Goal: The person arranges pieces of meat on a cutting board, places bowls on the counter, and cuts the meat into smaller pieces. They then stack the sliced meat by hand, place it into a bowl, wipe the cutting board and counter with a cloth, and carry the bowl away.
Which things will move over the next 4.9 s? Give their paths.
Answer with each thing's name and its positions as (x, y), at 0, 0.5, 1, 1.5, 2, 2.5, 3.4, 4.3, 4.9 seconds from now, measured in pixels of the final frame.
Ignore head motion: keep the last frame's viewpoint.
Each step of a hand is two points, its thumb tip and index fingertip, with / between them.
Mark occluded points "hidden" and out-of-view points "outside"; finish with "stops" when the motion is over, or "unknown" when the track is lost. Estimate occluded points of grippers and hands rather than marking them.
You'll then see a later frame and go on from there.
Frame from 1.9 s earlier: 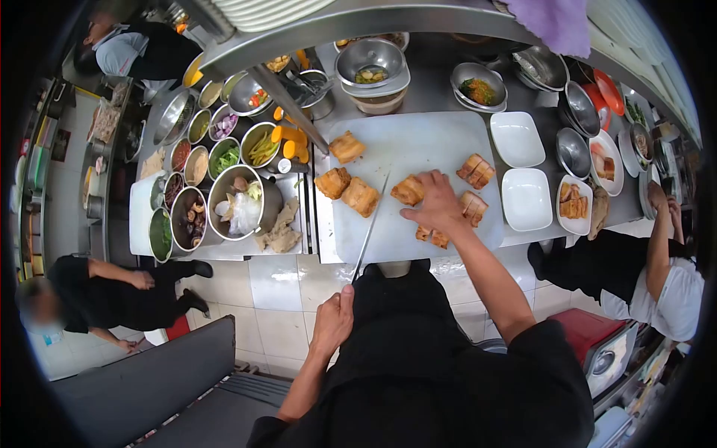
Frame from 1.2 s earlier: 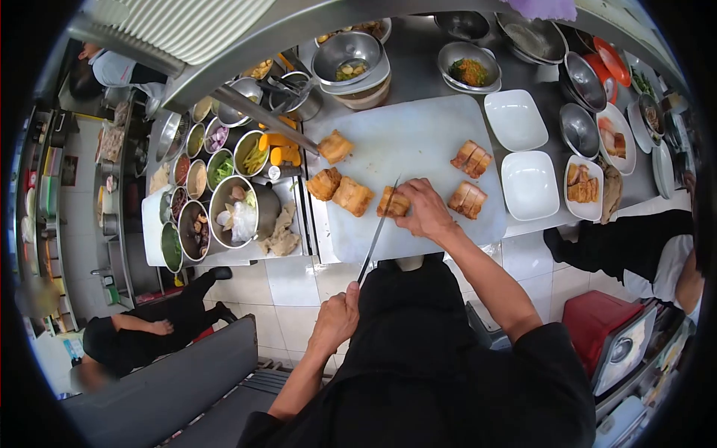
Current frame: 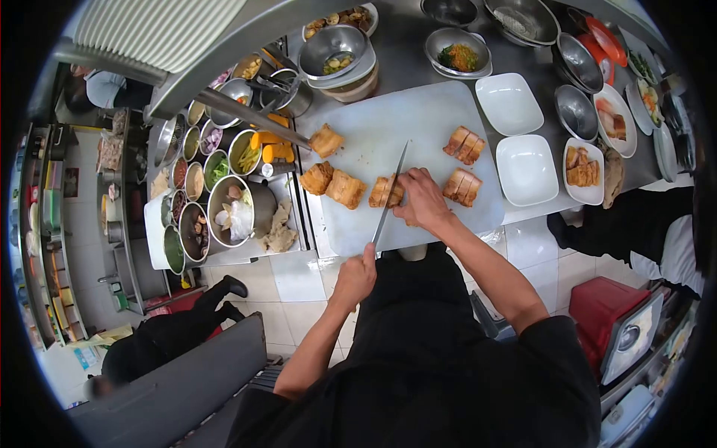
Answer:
yellow-handled knife: (385, 211) (326, 251) (292, 293) (290, 207) stops
fried pork belly block: (387, 193) (383, 193) (378, 198) (380, 196) (390, 193) (411, 195) (452, 193) (462, 147) (511, 99)
sliced pork belly portion: (422, 220) (422, 220) (422, 220) (422, 220) (422, 220) (422, 220) (445, 206) hidden hidden
sliced pork belly portion: (462, 187) (462, 187) (462, 187) (462, 187) (462, 187) (462, 187) (462, 187) (460, 155) hidden
sliced pork belly portion: (464, 144) (464, 144) (464, 144) (464, 144) (464, 144) (464, 144) (464, 144) (493, 111) (511, 90)
left hand: (370, 241)/(369, 268) (311, 294)/(322, 320) (279, 304)/(285, 336) (355, 214)/(343, 189) (369, 201)/(380, 179) (394, 207)/(404, 178) (443, 193)/(440, 187) (447, 144)/(445, 135) (506, 106)/(492, 81)
right hand: (399, 206)/(401, 180) (390, 206)/(391, 169) (382, 212)/(376, 170) (412, 194)/(414, 157) (397, 202)/(398, 186) (422, 210)/(419, 179) (459, 206)/(468, 202) (466, 160)/(479, 152) (517, 112)/(528, 87)

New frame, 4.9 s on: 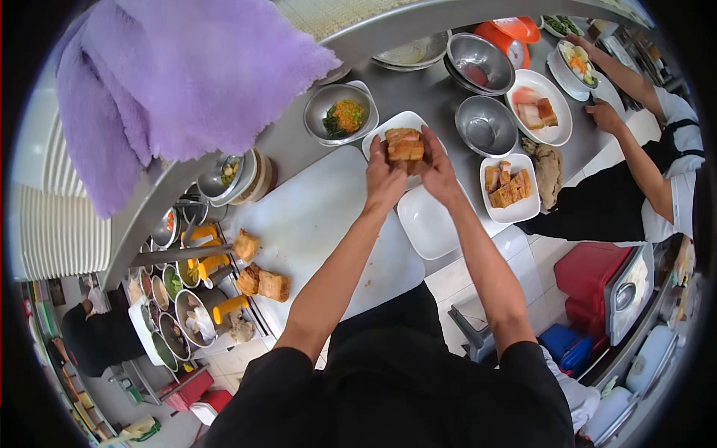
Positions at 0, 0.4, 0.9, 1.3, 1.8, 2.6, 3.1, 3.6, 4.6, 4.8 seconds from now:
yellow-handled knife: (239, 302) (239, 302) (239, 302) (239, 302) (220, 355) (275, 371) (282, 352) (283, 341) (277, 334) (275, 334)
fried pork belly block: (273, 286) (273, 286) (273, 286) (273, 286) (294, 278) (310, 278) stops
fried pork belly chunk: (249, 279) (249, 279) (249, 279) (249, 279) (249, 279) (243, 281) (276, 302) (286, 310) (281, 314) (282, 313)
left hand: (399, 157)/(380, 133) (409, 160)/(385, 140) (395, 169)/(374, 150) (227, 315)/(206, 310) (211, 364)/(205, 356) (277, 399)/(277, 394) (294, 391)/(294, 389) (296, 375)/(297, 377) (278, 373)/(286, 379) (275, 372)/(284, 379)
right hand: (412, 160)/(422, 123) (413, 142)/(412, 125) (433, 122)/(422, 123) (345, 239)/(349, 211) (305, 284)/(289, 263) (254, 292)/(228, 279) (274, 315)/(271, 286) (280, 317)/(282, 291) (287, 314)/(281, 302) (285, 312)/(281, 301)

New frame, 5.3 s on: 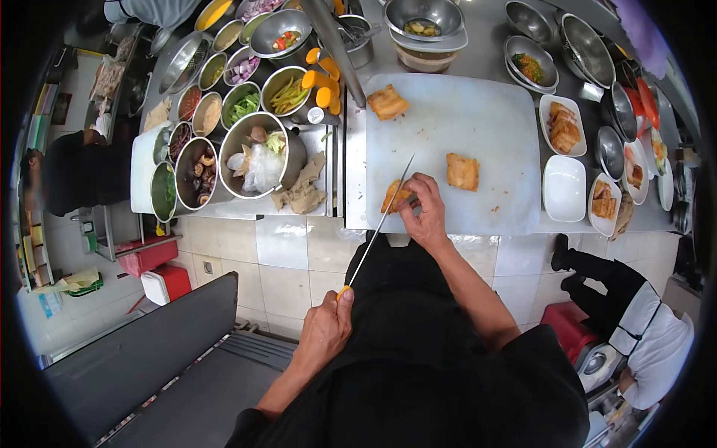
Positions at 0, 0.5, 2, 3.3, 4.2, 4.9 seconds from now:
yellow-handled knife: (373, 236) (381, 223) (343, 197) (431, 222) (445, 195) (461, 171)
fried pork belly block: (463, 171) (463, 171) (463, 171) (475, 181) stops
fried pork belly chunk: (397, 196) (397, 197) (379, 191) stops
left hand: (349, 288)/(339, 306) (357, 272)/(349, 288) (324, 235)/(339, 258) (407, 256)/(388, 270) (419, 229)/(397, 246) (439, 203)/(419, 218)
right hand: (400, 198)/(404, 181) (402, 196)/(407, 179) (382, 199)/(390, 162) (469, 197)/(484, 172) (463, 185)/(481, 162) (463, 185)/(477, 166)

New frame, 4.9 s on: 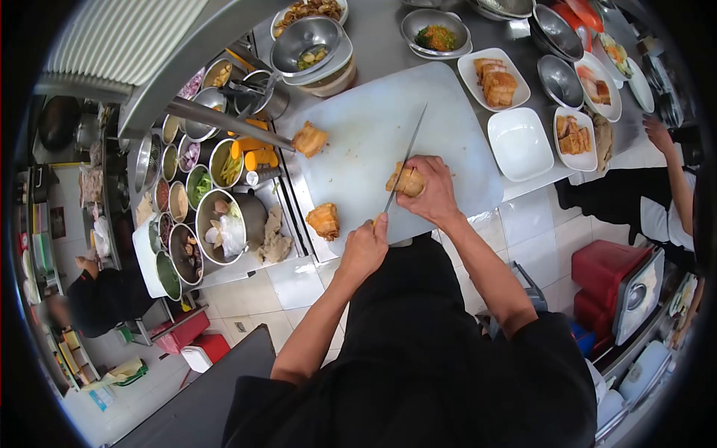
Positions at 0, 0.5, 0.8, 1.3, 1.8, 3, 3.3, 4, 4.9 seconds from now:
yellow-handled knife: (400, 174) (405, 188) (401, 205) (401, 207) (421, 170) (291, 257) (296, 268) (361, 205) (361, 195)
fried pork belly block: (407, 180) (408, 181) (409, 178) (408, 178) (407, 180) (443, 121) stops
fried pork belly block: (309, 139) (309, 139) (309, 139) (309, 139) (309, 139) (306, 141) (344, 159) (372, 175) (372, 175)
left hand: (383, 214)/(376, 233) (381, 233)/(374, 253) (373, 254)/(365, 272) (378, 251)/(368, 269) (402, 207)/(391, 226) (293, 304)/(315, 314) (296, 305)/(320, 318) (350, 257)/(349, 274) (348, 236)/(348, 261)
right hand: (403, 187)/(409, 164) (417, 199)/(431, 163) (417, 194)/(429, 164) (419, 196)/(425, 170) (416, 192)/(424, 166) (321, 144)/(293, 141) (339, 153)/(337, 148) (378, 192)/(382, 155) (379, 187)/(376, 158)

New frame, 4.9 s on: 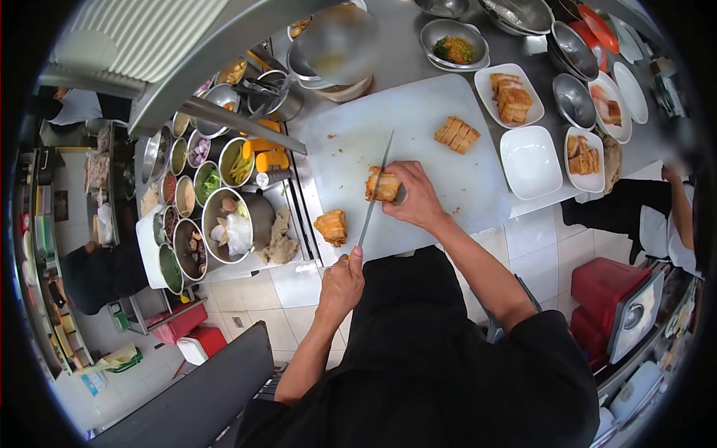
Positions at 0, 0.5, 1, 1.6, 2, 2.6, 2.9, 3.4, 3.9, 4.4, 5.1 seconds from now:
yellow-handled knife: (371, 204) (370, 200) (374, 214) (382, 192) (383, 202) (379, 216) (387, 192) (321, 230) (291, 247) (291, 259) (297, 260)
fried pork belly chunk: (330, 226) (330, 226) (330, 226) (330, 226) (330, 226) (330, 226) (330, 226) (330, 226) (330, 226) (330, 226) (351, 212)
fried pork belly block: (383, 185) (382, 184) (383, 184) (382, 184) (382, 183) (382, 183) (381, 184) (379, 186) (431, 179) (435, 178) (442, 179)
left hand: (356, 244)/(353, 268) (357, 246)/(353, 263) (356, 262)/(352, 281) (371, 227)/(366, 247) (368, 244)/(364, 263) (362, 259)/(360, 277) (371, 230)/(367, 249) (313, 279)/(331, 296) (290, 290)/(310, 309) (289, 296)/(310, 312) (298, 299)/(319, 315)
right hand: (389, 197)/(388, 168) (386, 197)/(390, 164) (390, 197)/(394, 170) (389, 198)/(392, 167) (396, 201)/(401, 169) (396, 198)/(400, 172) (393, 201)/(398, 168) (368, 200)/(374, 161) (415, 182)/(423, 158) (411, 190)/(424, 158) (342, 226)/(345, 197)

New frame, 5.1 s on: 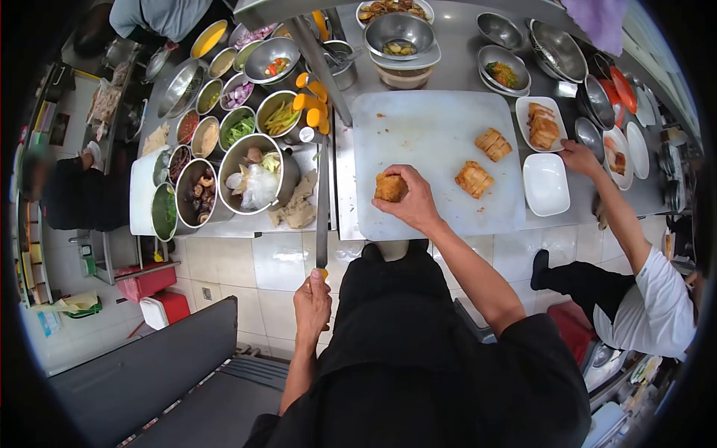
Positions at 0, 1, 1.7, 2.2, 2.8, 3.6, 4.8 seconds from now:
yellow-handled knife: (322, 224) (334, 223) (391, 229) (391, 226) (399, 211) (401, 222) (327, 225)
fried pork belly chunk: (389, 188) (408, 190) (416, 193) (417, 193) (417, 191) (418, 187) (428, 181)
left hand: (315, 265)/(329, 288) (324, 263)/(334, 288) (370, 268)/(357, 287) (371, 268)/(358, 287) (382, 243)/(371, 263) (383, 254)/(370, 272) (312, 266)/(322, 284)
right hand: (377, 199)/(388, 172) (404, 205)/(410, 176) (416, 205)/(426, 180) (417, 204)/(428, 179) (416, 205)/(424, 180) (421, 207)/(430, 185) (376, 201)/(376, 175)

